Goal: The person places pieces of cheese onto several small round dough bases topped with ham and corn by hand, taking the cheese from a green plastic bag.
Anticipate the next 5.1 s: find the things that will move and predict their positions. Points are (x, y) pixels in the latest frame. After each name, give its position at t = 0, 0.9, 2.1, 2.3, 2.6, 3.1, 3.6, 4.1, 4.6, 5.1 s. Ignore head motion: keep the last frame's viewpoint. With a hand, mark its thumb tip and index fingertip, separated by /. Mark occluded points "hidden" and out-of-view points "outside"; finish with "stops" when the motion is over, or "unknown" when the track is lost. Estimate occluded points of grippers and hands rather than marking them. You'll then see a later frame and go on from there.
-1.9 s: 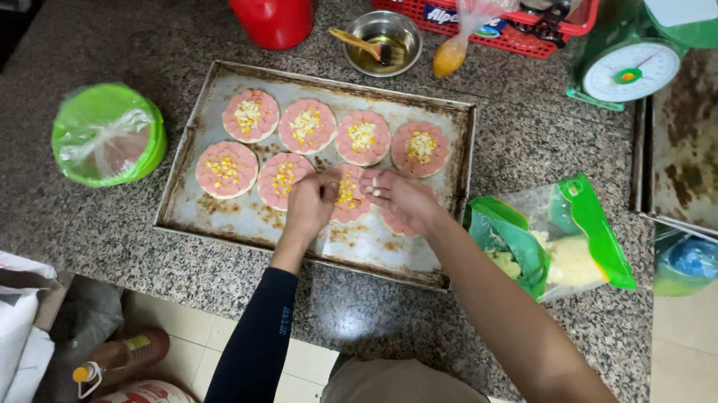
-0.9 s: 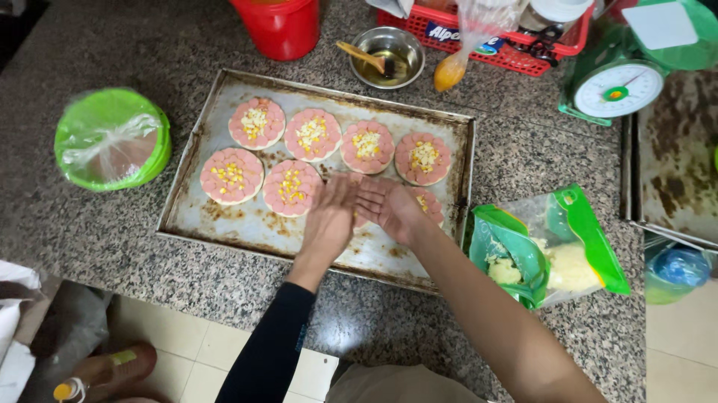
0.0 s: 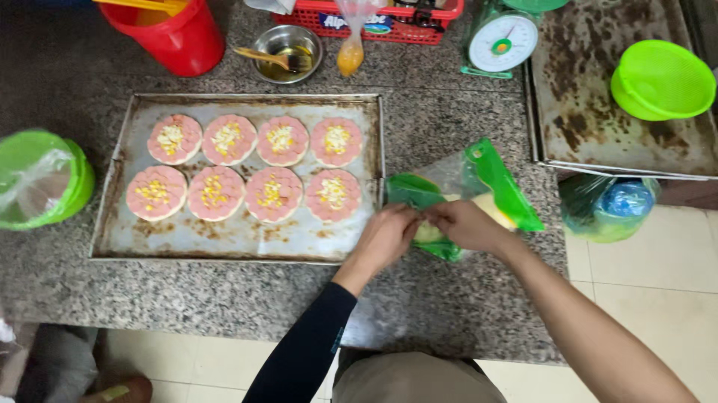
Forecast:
clump of shredded cheese: hidden (442, 219) (310, 194) (280, 191) (273, 185) (269, 184) (275, 187) (276, 188) (277, 187) (285, 180)
left hand: (413, 224)/(417, 219) (436, 229)/(439, 217) (307, 195)/(309, 187) (273, 192)/(277, 183) (267, 185)/(268, 183) (260, 185)/(266, 172) (260, 189)/(260, 188) (265, 196)/(266, 190) (266, 194)/(266, 188) (260, 186)/(266, 179)
right hand: (435, 220)/(425, 215) (448, 227)/(439, 215) (316, 197)/(311, 193) (286, 192)/(284, 185) (280, 190)/(279, 189) (276, 191)/(275, 187) (286, 189)/(282, 181) (283, 183)/(284, 179) (281, 193)/(280, 186) (295, 174)/(285, 172)

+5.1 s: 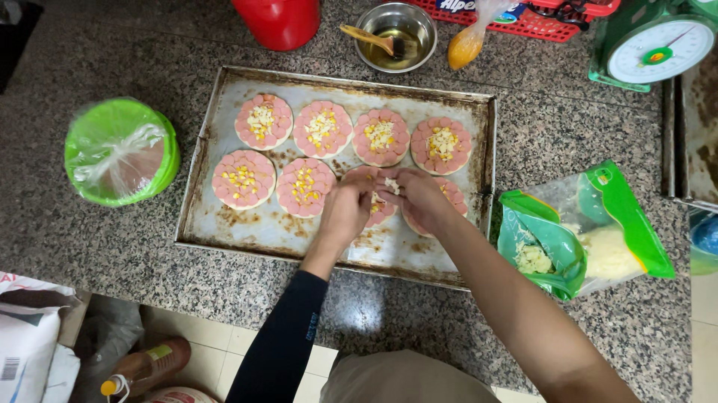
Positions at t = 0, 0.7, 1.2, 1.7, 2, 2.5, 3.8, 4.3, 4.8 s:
clump of shredded cheese: (389, 186) (373, 187) (373, 190) (373, 193) (367, 198) (369, 194) hidden hidden (393, 202)
left hand: (368, 192)/(374, 185) (364, 186)/(375, 170) (356, 182)/(363, 171) (366, 173)/(367, 169) (366, 184)/(364, 184) (349, 184)/(352, 184) (363, 224)/(381, 187) (391, 216)/(391, 180) outside
right hand: (398, 179)/(384, 174) (374, 182)/(368, 175) (384, 178)/(381, 178) (381, 179)/(376, 180) (370, 187)/(360, 175) (381, 193)/(377, 184) (402, 168)/(375, 177) (430, 186)/(409, 181) outside

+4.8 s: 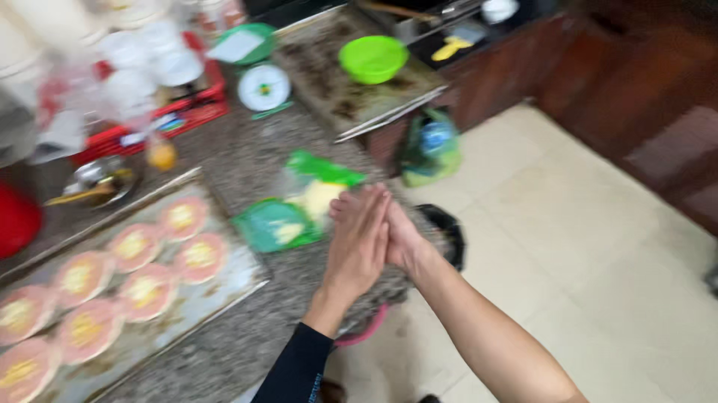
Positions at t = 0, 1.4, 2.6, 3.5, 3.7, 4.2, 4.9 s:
green plastic cheese bag: (296, 206) (311, 204) (318, 202) (312, 219) stops
clump of shredded cheese: hidden hidden (283, 235) (194, 286) (123, 326) (57, 358) (61, 360)
left hand: (386, 226)/(385, 192) (286, 251)/(291, 241) (276, 239)/(274, 226) (194, 285)/(191, 275) (121, 329)/(112, 315) (43, 365)/(48, 351) (43, 363)/(43, 354)
right hand: (379, 190)/(343, 198) (292, 222)/(290, 217) (296, 231)/(293, 226) (190, 280)/(185, 285) (120, 322)/(115, 323) (71, 355)/(70, 349) (66, 354)/(68, 351)

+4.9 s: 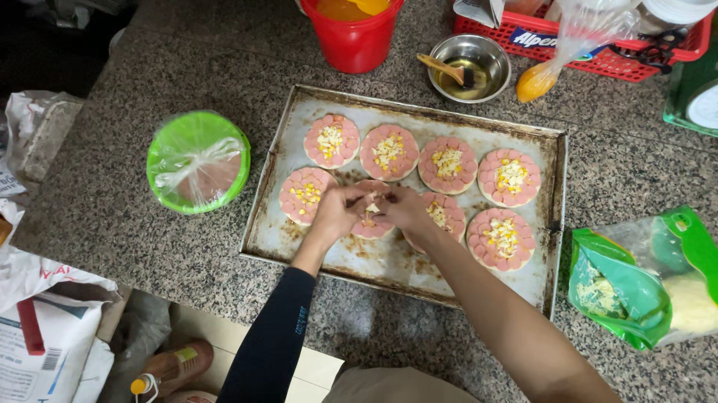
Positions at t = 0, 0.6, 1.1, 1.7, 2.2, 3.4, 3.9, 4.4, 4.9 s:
left hand: (368, 200)/(370, 191) (370, 202)/(367, 199) (365, 201)/(374, 190) (365, 196)/(374, 184) (373, 202)/(376, 194) (360, 201)/(357, 202) (362, 192)/(360, 189) (363, 189)/(359, 194) (356, 198)/(362, 187)
right hand: (376, 202)/(372, 197) (374, 201)/(375, 193) (377, 203)/(373, 195) (386, 199)/(381, 192) (376, 198)/(374, 199) (383, 198)/(381, 193) (384, 196)/(380, 191) (380, 198)/(380, 194) (389, 189)/(379, 188)

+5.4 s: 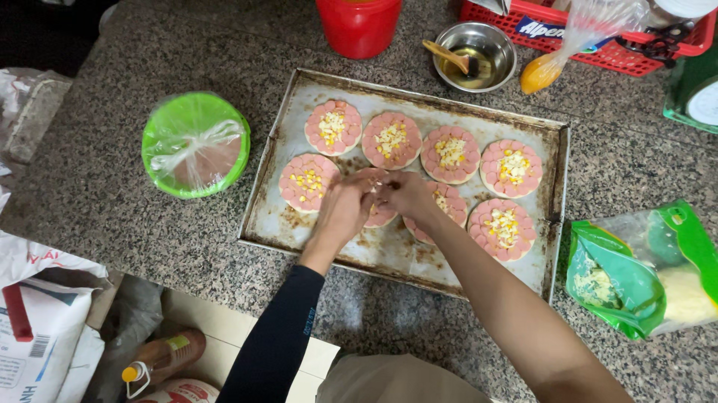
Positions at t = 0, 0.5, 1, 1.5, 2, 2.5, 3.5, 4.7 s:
left hand: (373, 191)/(379, 177) (367, 200)/(368, 198) (366, 204)/(369, 202) (359, 207)/(368, 197) (375, 185)/(380, 180) (365, 190)/(368, 188) (290, 175)/(288, 165) (281, 179)/(286, 170)
right hand: (379, 190)/(377, 188) (382, 195)/(380, 191) (382, 185)/(385, 181) (386, 185)/(383, 178) (378, 183)/(375, 184) (406, 175)/(394, 178) (306, 175)/(304, 171) (308, 165)/(299, 159)

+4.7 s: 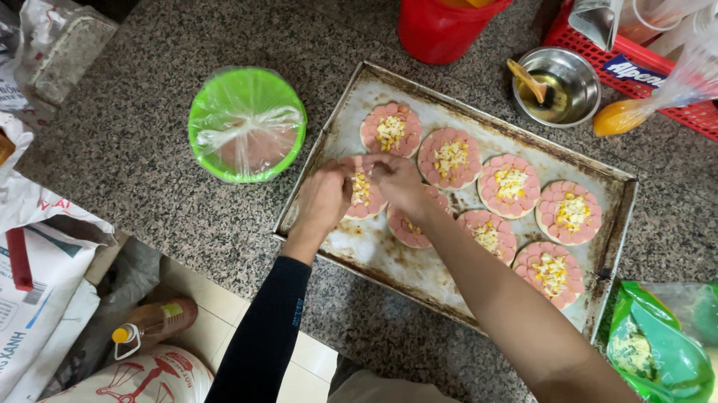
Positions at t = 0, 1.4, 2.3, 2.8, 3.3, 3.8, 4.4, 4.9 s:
green plastic cheese bag: (671, 341) (671, 341) (671, 341) (707, 335) (714, 336) (712, 334) (690, 341) (690, 341)
clump of shredded cheese: hidden hidden hidden hidden hidden hidden (695, 346) (501, 256)
left hand: (345, 182)/(351, 173) (356, 201)/(369, 168) (562, 269)/(574, 247) (675, 374)/(665, 351) (662, 365)/(654, 356) (656, 350)/(651, 348) (706, 349)/(701, 345) (512, 258)/(508, 249)
right hand: (372, 171)/(363, 162) (393, 148)/(365, 150) (650, 264)/(630, 259) outside/(711, 356) outside outside (706, 339)/(681, 330) (503, 252)/(494, 243)

